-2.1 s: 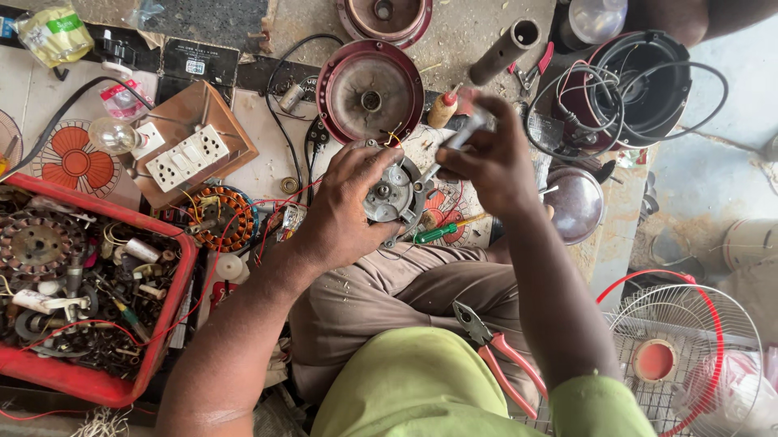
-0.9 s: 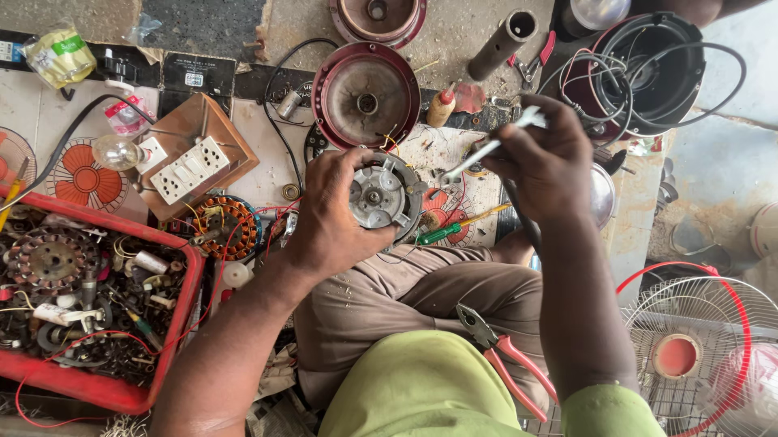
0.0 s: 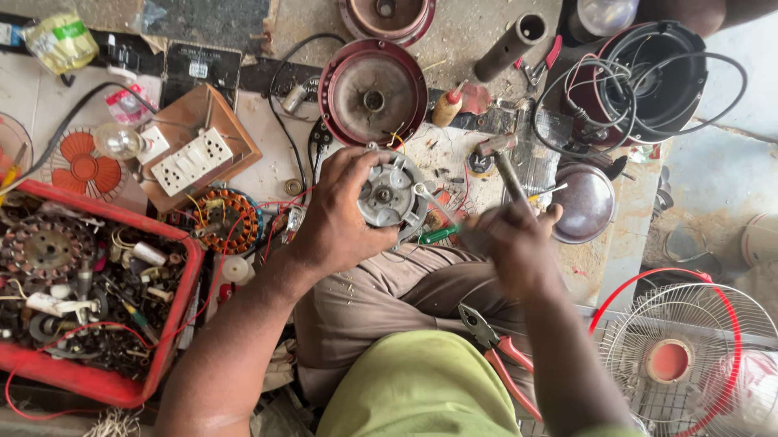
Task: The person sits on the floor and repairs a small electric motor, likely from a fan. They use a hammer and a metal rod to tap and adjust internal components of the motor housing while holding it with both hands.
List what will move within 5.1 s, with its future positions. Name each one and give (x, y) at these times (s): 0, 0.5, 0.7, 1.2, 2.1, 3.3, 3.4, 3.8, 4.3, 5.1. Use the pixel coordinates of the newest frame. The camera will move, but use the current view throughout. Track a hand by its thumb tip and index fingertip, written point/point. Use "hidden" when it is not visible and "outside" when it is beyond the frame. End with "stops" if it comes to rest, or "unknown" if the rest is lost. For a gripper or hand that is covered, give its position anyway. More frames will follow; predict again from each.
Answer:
silver combination wrench: (450, 218) (438, 232) (482, 206) (499, 145) (478, 193) (455, 142) (447, 142) (441, 136) (477, 162) (485, 202)
right hand: (478, 209)/(479, 210) (451, 247)/(442, 223) (492, 219)/(488, 205) (516, 125)/(529, 101) (485, 186)/(489, 178) (466, 113)/(472, 87) (455, 113)/(460, 88) (443, 106)/(446, 77) (490, 150)/(503, 145) (504, 226)/(496, 216)

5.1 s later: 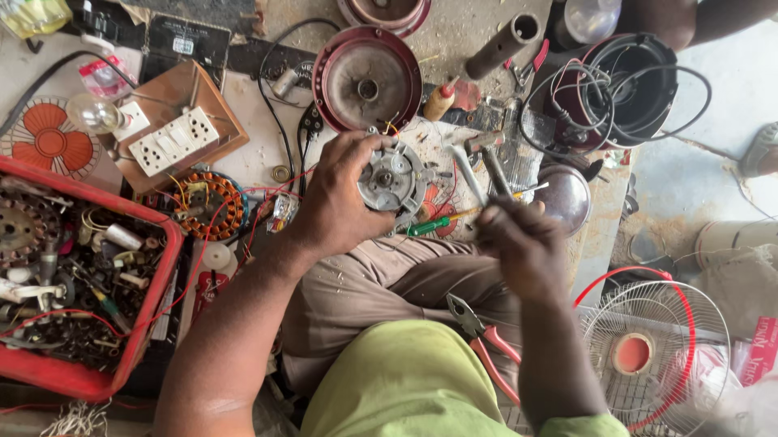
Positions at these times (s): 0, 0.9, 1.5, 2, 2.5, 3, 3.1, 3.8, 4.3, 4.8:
silver combination wrench: (478, 193) (443, 130) (423, 224) (514, 144) (457, 129) (469, 168) (452, 208) (533, 168) (446, 131) (422, 224)
right hand: (495, 217)/(487, 207) (455, 107)/(448, 107) (431, 255)/(426, 257) (540, 149)/(537, 142) (476, 102)/(463, 104) (479, 157)/(476, 164) (466, 213)/(462, 222) (556, 165)/(558, 147) (459, 97)/(454, 92) (439, 249)/(429, 257)

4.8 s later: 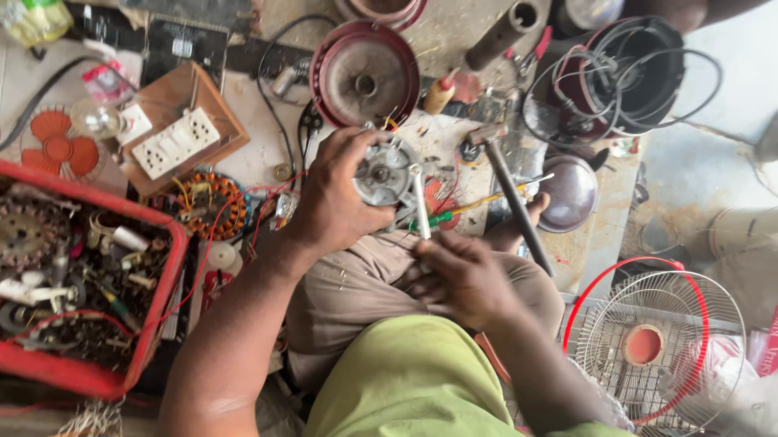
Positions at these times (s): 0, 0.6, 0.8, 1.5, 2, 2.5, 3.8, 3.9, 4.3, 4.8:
silver combination wrench: (423, 218) (560, 175) (536, 143) (434, 118) (465, 147) (462, 157) (569, 161) (540, 148) (459, 124) (447, 125)
right hand: (441, 244)/(431, 252) (566, 184)/(557, 174) (566, 142)/(557, 136) (449, 87)/(443, 87) (488, 130)/(494, 132) (486, 146)/(490, 151) (588, 176)/(591, 167) (555, 152)/(552, 146) (471, 101)/(458, 109) (456, 107)/(449, 105)

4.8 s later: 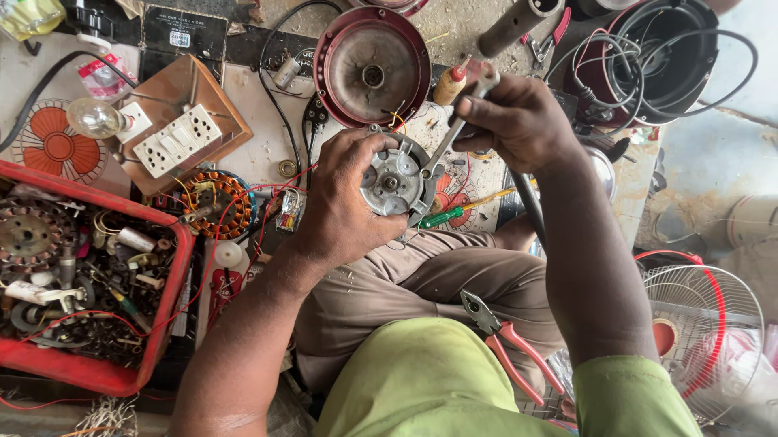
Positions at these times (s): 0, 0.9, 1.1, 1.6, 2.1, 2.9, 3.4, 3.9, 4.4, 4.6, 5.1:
silver combination wrench: (458, 124) (455, 249) (550, 209) (568, 141) (526, 100) (466, 133) (516, 216) (506, 111) (437, 117) (445, 119) (444, 213)
right hand: (469, 105)/(461, 102) (466, 269)/(453, 266) (548, 206)/(545, 192) (624, 182)/(622, 168) (562, 91)/(572, 64) (480, 115)/(487, 99) (522, 239)/(514, 225) (512, 104)/(526, 85) (440, 94)/(449, 51) (453, 95)/(466, 52) (462, 239)/(462, 240)

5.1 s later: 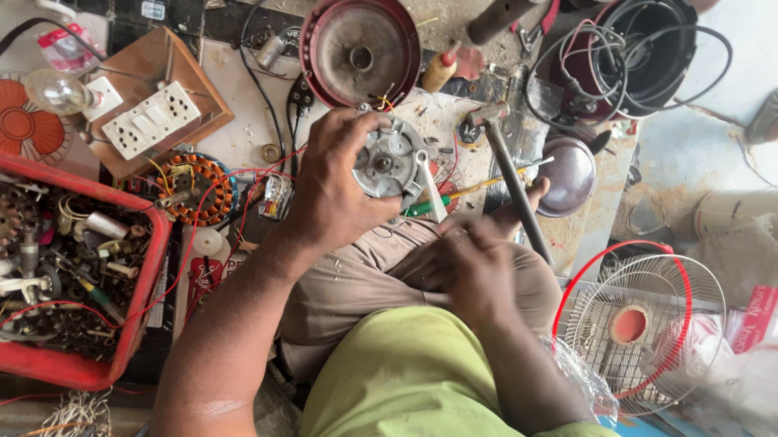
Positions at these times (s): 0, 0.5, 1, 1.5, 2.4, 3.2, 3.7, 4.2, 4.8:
silver combination wrench: (434, 198) (555, 131) (439, 102) (391, 208) (448, 104) (418, 200) (524, 157) (447, 103) (422, 196)
round grey electric motor: (388, 164) (387, 165) (384, 167) (360, 168) (379, 167) (381, 161) stops
left hand: (395, 191)/(383, 118) (395, 195)/(385, 119) (391, 192)/(382, 120) (374, 200)/(360, 128) (391, 194)/(375, 125) (391, 189)/(379, 121) (395, 192)/(380, 119) (392, 189)/(379, 118) (393, 185)/(381, 115)
right hand: (452, 224)/(452, 226) (552, 134)/(550, 143) (449, 83)/(453, 93) (397, 244)/(383, 247) (455, 85)/(464, 50) (434, 217)/(432, 226) (542, 149)/(535, 145) (458, 79)/(458, 59) (437, 224)/(432, 229)

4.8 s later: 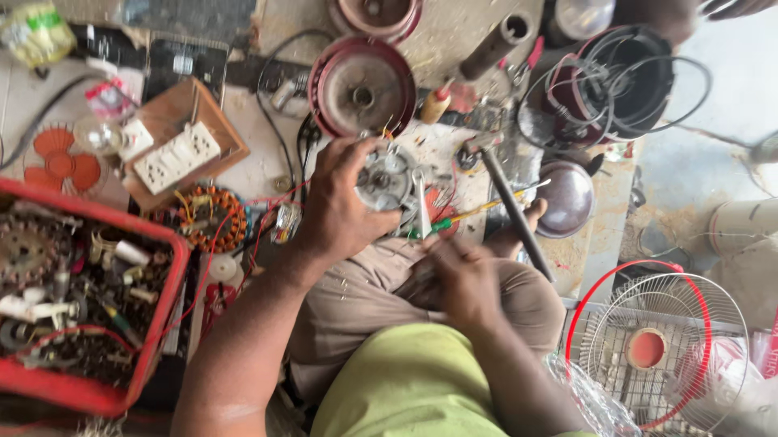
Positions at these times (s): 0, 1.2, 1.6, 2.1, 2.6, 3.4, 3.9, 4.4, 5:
silver combination wrench: (424, 218) (449, 131) (427, 127) (459, 187) (431, 228) (420, 118) (422, 218) (473, 179) (459, 173)
left hand: (395, 208)/(381, 143) (395, 211)/(382, 146) (396, 209)/(382, 145) (392, 212)/(383, 144) (391, 210)/(382, 144) (394, 211)/(382, 144) (392, 209)/(383, 143) (386, 214)/(386, 147) (397, 225)/(388, 148)
right hand: (440, 245)/(435, 251) (460, 117)/(470, 89) (435, 115)/(442, 80) (472, 211)/(477, 198) (443, 237)/(435, 221) (420, 128)/(428, 57) (430, 238)/(428, 246) (480, 181)/(484, 189) (460, 175)/(473, 173)

